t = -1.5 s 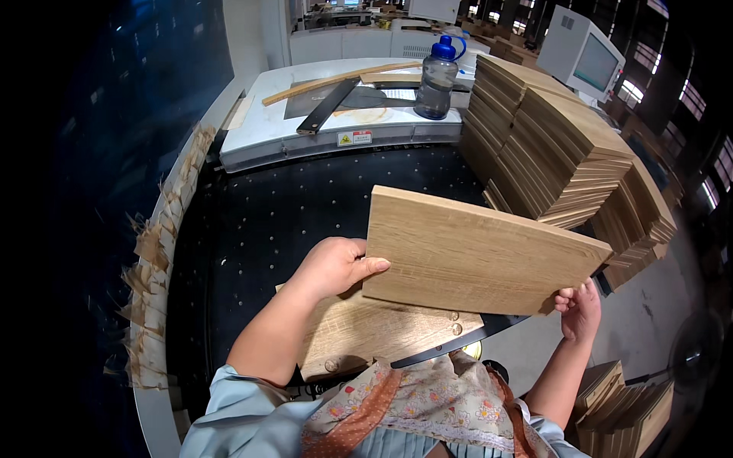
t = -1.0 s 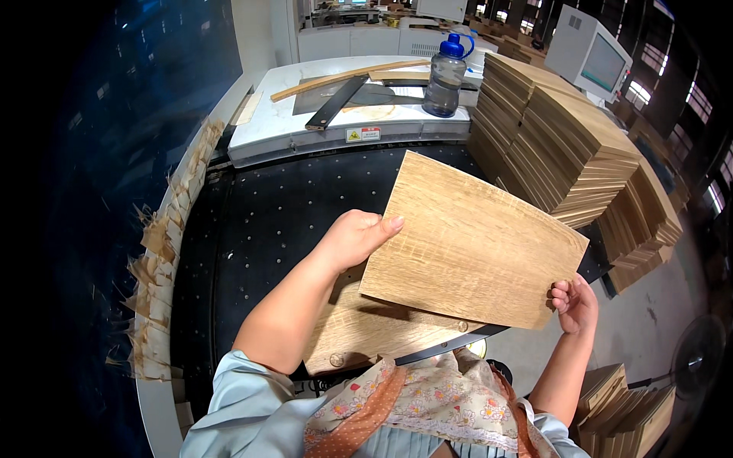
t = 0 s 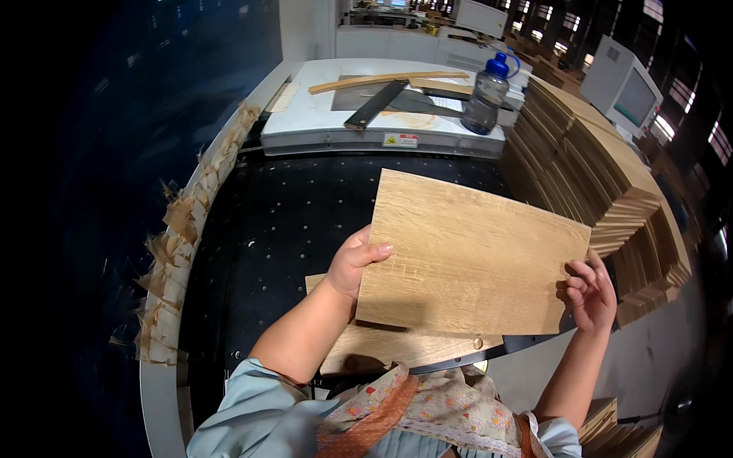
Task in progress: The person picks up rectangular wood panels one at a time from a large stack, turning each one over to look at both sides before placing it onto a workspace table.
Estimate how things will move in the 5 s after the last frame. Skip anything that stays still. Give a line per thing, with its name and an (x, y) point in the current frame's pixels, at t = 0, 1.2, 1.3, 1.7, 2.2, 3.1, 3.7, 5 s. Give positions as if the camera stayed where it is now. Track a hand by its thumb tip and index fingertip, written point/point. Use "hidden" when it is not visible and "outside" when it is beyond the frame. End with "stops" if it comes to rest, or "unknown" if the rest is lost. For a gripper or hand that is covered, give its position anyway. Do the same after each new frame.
light oak wood panel: (475, 258) (419, 250) (418, 249) (416, 254) (413, 256) (410, 257) (410, 256) (418, 255)
left hand: (389, 248)/(406, 227) (315, 261)/(336, 243) (315, 262)/(334, 244) (323, 258)/(334, 243) (333, 258)/(342, 244) (332, 263)/(340, 249) (333, 262)/(342, 248) (309, 218)/(308, 208)
right hand: (603, 275)/(588, 253) (434, 293)/(418, 277) (432, 294)/(417, 277) (430, 289)/(415, 283) (446, 281)/(430, 270) (449, 282)/(430, 273) (452, 279)/(430, 271) (461, 282)/(441, 270)

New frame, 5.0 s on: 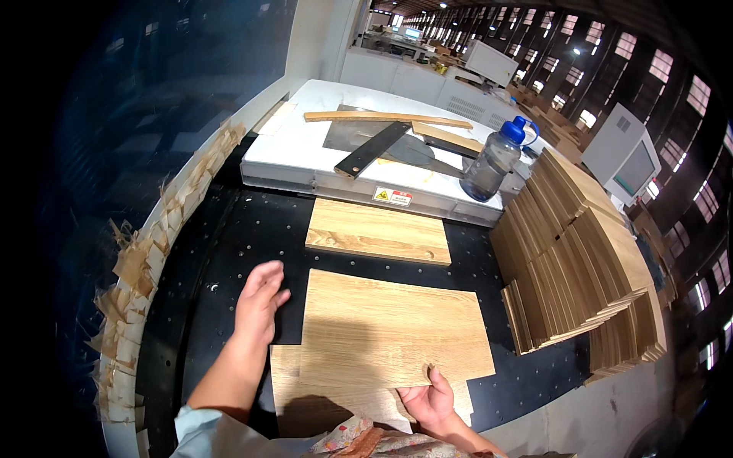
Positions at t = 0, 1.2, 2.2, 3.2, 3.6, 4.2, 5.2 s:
light oak wood panel: (393, 332) (441, 302) (324, 241) (300, 224) (269, 214) stops
oak panel with drilled holes: (378, 232) (349, 374) (369, 369) stops
left hand: (277, 278)/(277, 264) (293, 415)/(298, 414) (363, 294)/(375, 270) (365, 266)/(373, 258) (327, 253)/(337, 246) (310, 250)/(311, 228) (330, 248)/(311, 222)
right hand: (436, 368)/(415, 349) (479, 338)/(462, 319) (492, 336)/(491, 329) (481, 393)/(487, 382) stops

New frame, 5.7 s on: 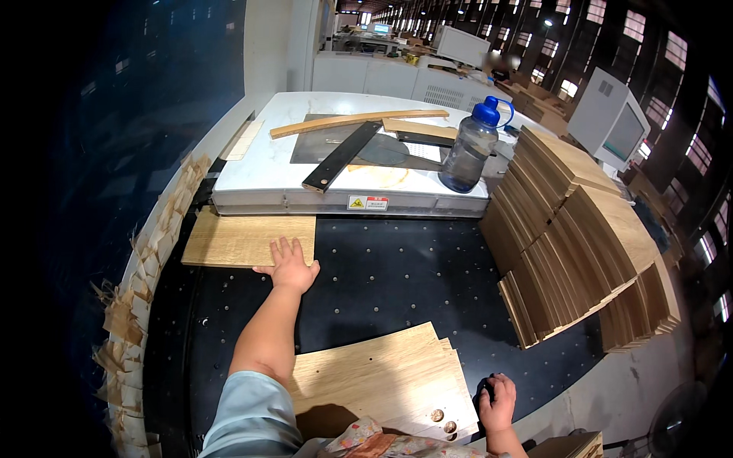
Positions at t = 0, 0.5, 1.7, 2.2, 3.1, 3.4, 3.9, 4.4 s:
oak panel with drilled holes: (372, 382) (372, 382) (372, 382) (365, 387) (470, 414) (475, 403) (447, 392) (449, 371)
small stack of drilled oak panels: (458, 384) (458, 384) (458, 384) (384, 442) outside (440, 429) (452, 349) (465, 327)
right hand: (485, 394)/(491, 382) (484, 393)/(489, 382) (478, 381)/(483, 374) (452, 380)/(458, 364) (526, 442)/(519, 425) (538, 420)/(549, 379) (508, 393)/(522, 353) (513, 382)/(517, 343)

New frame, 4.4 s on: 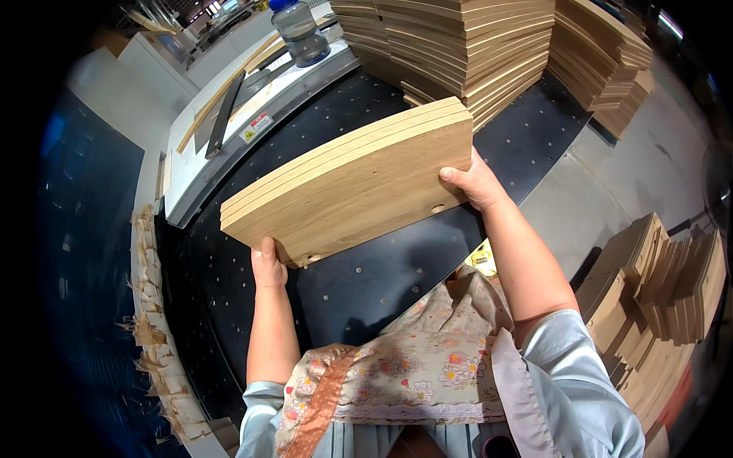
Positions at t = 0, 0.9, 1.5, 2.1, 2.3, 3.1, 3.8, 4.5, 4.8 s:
oak panel with drilled holes: (361, 197) (404, 215) (527, 259) (622, 354) (631, 411) (623, 422) stops
left hand: (266, 239)/(266, 217) (293, 220)/(310, 221) (433, 203)/(436, 202) (478, 237)/(484, 224) (475, 228)/(473, 218) (494, 246)/(494, 242) (394, 316)/(410, 282) (394, 299)/(395, 272) (399, 294)/(399, 266)
right hand: (442, 171)/(442, 135) (499, 189)/(489, 206) (592, 314)/(575, 303) (598, 418)/(599, 407) outside/(600, 455) (623, 424)/(631, 426) (548, 296)/(550, 287) (516, 294)/(516, 287) (516, 293)/(516, 287)

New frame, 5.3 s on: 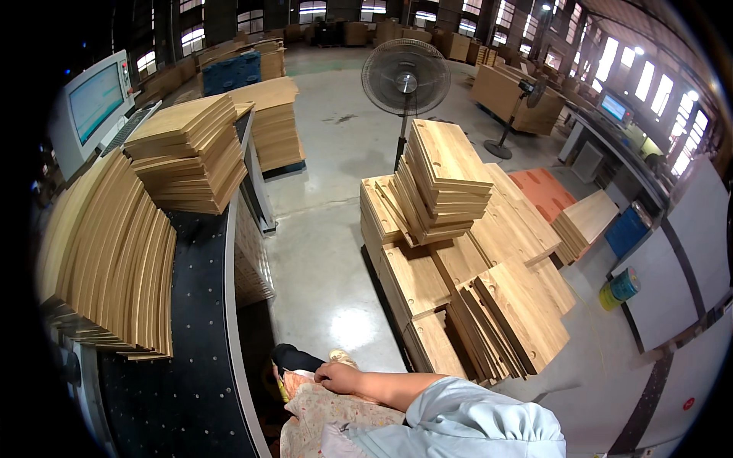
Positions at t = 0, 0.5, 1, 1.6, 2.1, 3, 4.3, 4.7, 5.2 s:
light oak wood panel: (82, 212) (82, 212) (82, 212) (82, 212) (82, 212) (82, 212) (63, 231) (49, 248) (55, 287)
right hand: (324, 383)/(318, 380) (274, 397)/(268, 396) (220, 431)/(210, 431) (216, 418)/(202, 411) (220, 420)/(199, 405) (226, 426)/(208, 416) (65, 298)/(63, 289) (56, 291)/(51, 287) (81, 346)/(61, 334)

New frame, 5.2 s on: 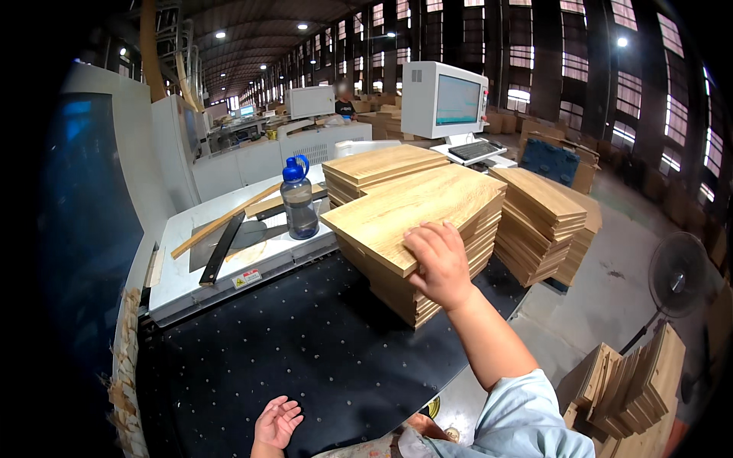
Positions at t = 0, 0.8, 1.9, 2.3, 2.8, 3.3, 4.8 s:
light oak wood panel: (418, 210) (336, 306) (330, 383) (326, 389) (325, 393) (319, 389) (310, 391)
left hand: (274, 405)/(284, 398) (255, 384)/(274, 370) (259, 441)/(280, 443) (262, 438)/(283, 438) (263, 435)/(284, 433) (265, 436)/(285, 431) (261, 438)/(274, 429)
right hand: (411, 265)/(410, 242) (360, 397)/(346, 383) (613, 230)/(629, 221) (614, 226)/(630, 220) (604, 222)/(612, 219) (388, 390)/(387, 371) (386, 389)/(383, 374)

